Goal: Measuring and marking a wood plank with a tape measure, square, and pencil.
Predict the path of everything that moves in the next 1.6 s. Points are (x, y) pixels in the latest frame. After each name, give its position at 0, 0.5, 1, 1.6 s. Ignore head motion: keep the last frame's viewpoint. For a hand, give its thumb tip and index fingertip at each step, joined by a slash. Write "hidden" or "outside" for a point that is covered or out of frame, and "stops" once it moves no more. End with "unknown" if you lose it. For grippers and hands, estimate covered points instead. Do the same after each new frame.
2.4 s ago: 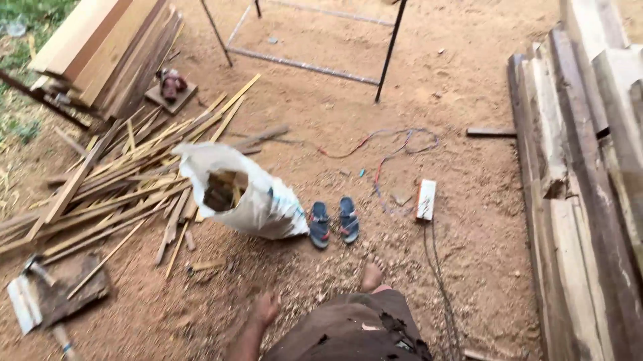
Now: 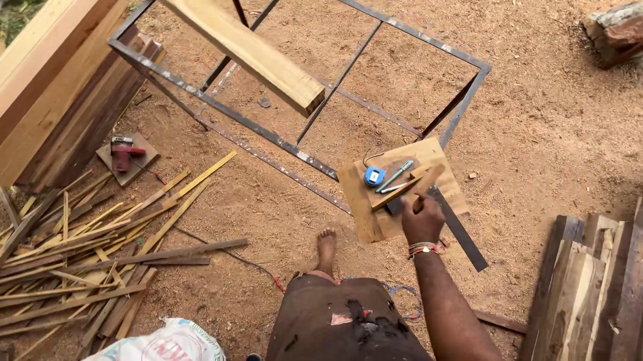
black try square: (440, 204) (440, 204) (429, 199) (449, 219)
short wooden marking gauge: (426, 182) (426, 182) (413, 161) (406, 168)
right hand: (403, 199)/(418, 195) (381, 187)/(400, 179) (436, 206)/(458, 191) (468, 248)/(481, 242)

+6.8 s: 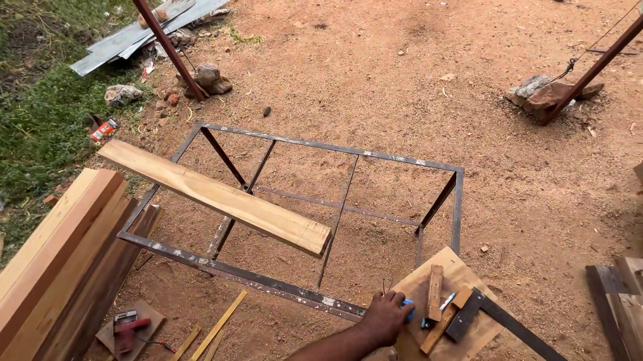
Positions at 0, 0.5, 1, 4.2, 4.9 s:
blue tape measure: (406, 309) (395, 332) outside outside outside
left hand: (393, 330)/(410, 307) (395, 346)/(397, 319) outside (451, 321)/(453, 298) (452, 324)/(458, 295)

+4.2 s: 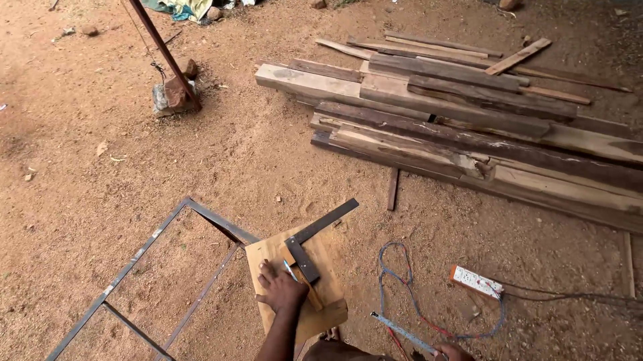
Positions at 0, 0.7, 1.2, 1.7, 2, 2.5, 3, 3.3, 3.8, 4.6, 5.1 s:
blue tape measure: (442, 354) outside outside outside outside outside outside outside outside (373, 332) (367, 358)
short wooden marking gauge: (269, 270) (273, 270) (276, 271) (292, 287) (290, 283) (285, 273) (287, 280) stops
left hand: (300, 288)/(284, 276) (304, 285)/(285, 268) (289, 281)/(282, 271) (282, 280)/(281, 268) (286, 298)/(278, 287) (300, 292)/(273, 275) (303, 308)/(285, 271) (306, 311)/(281, 265) (305, 309)/(297, 300) (342, 304)/(346, 297) (364, 323)/(370, 345)
right hand: (435, 350)/(435, 348) outside outside outside/(449, 357) outside/(442, 359) outside/(442, 357) outside/(441, 359) (439, 360)/(441, 355) outside/(437, 359) (363, 312)/(361, 323) (382, 335)/(377, 334)

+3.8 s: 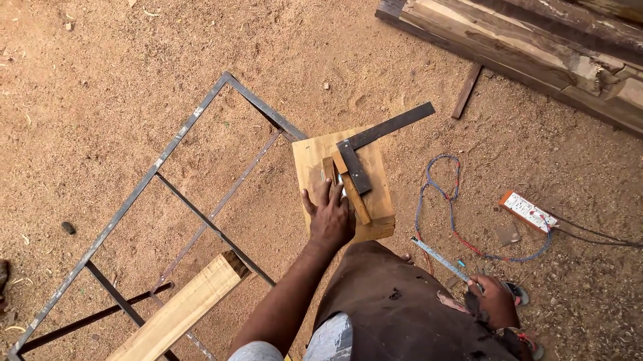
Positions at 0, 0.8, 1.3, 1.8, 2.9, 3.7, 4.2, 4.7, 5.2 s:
blue tape measure: (476, 287) (417, 248) (410, 275) (367, 328) outside outside outside outside outside
long pale wood plank: (171, 318) (171, 318) (171, 318) (171, 318) (171, 318) outside outside outside outside
white pen with light blue cap: (340, 183) hidden hidden (446, 275) outside (159, 304) outside outside outside
left hand: (349, 213)/(341, 202) (394, 220)/(398, 211) (420, 248)/(420, 268) (357, 305)/(373, 313) outside outside outside outside outside
right hand: (469, 281)/(471, 278) (412, 228)/(406, 236) (429, 255)/(422, 252) (448, 264)/(443, 258) (216, 345)/(216, 333) (187, 300)/(195, 282) (202, 344)/(184, 328) outside/(167, 350) outside

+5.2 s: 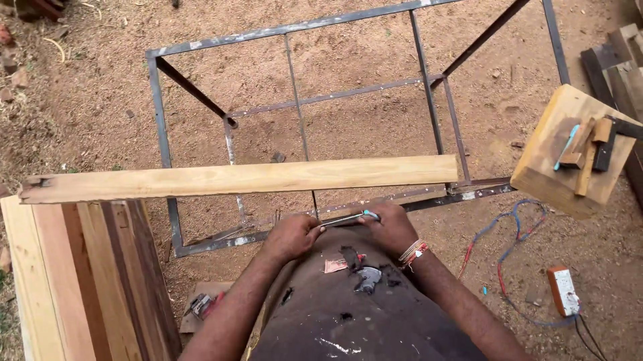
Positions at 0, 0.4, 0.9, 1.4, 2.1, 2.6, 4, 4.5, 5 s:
blue tape measure: (313, 229) (343, 183) (336, 171) stops
white pen with light blue cap: (370, 215) (467, 177) (465, 164) (492, 154) (483, 169) (480, 169) (469, 171) (469, 171) (491, 172)
left hand: (323, 229)/(319, 229) (358, 185)/(352, 177) (346, 173)/(342, 169) stops
right hand: (362, 219)/(361, 216) (452, 173)/(452, 178) (454, 160)/(460, 162) (494, 145)/(475, 147) (463, 166)/(462, 162) (462, 166)/(461, 163) (450, 165)/(451, 163) (451, 165)/(450, 163) (473, 158)/(471, 159)

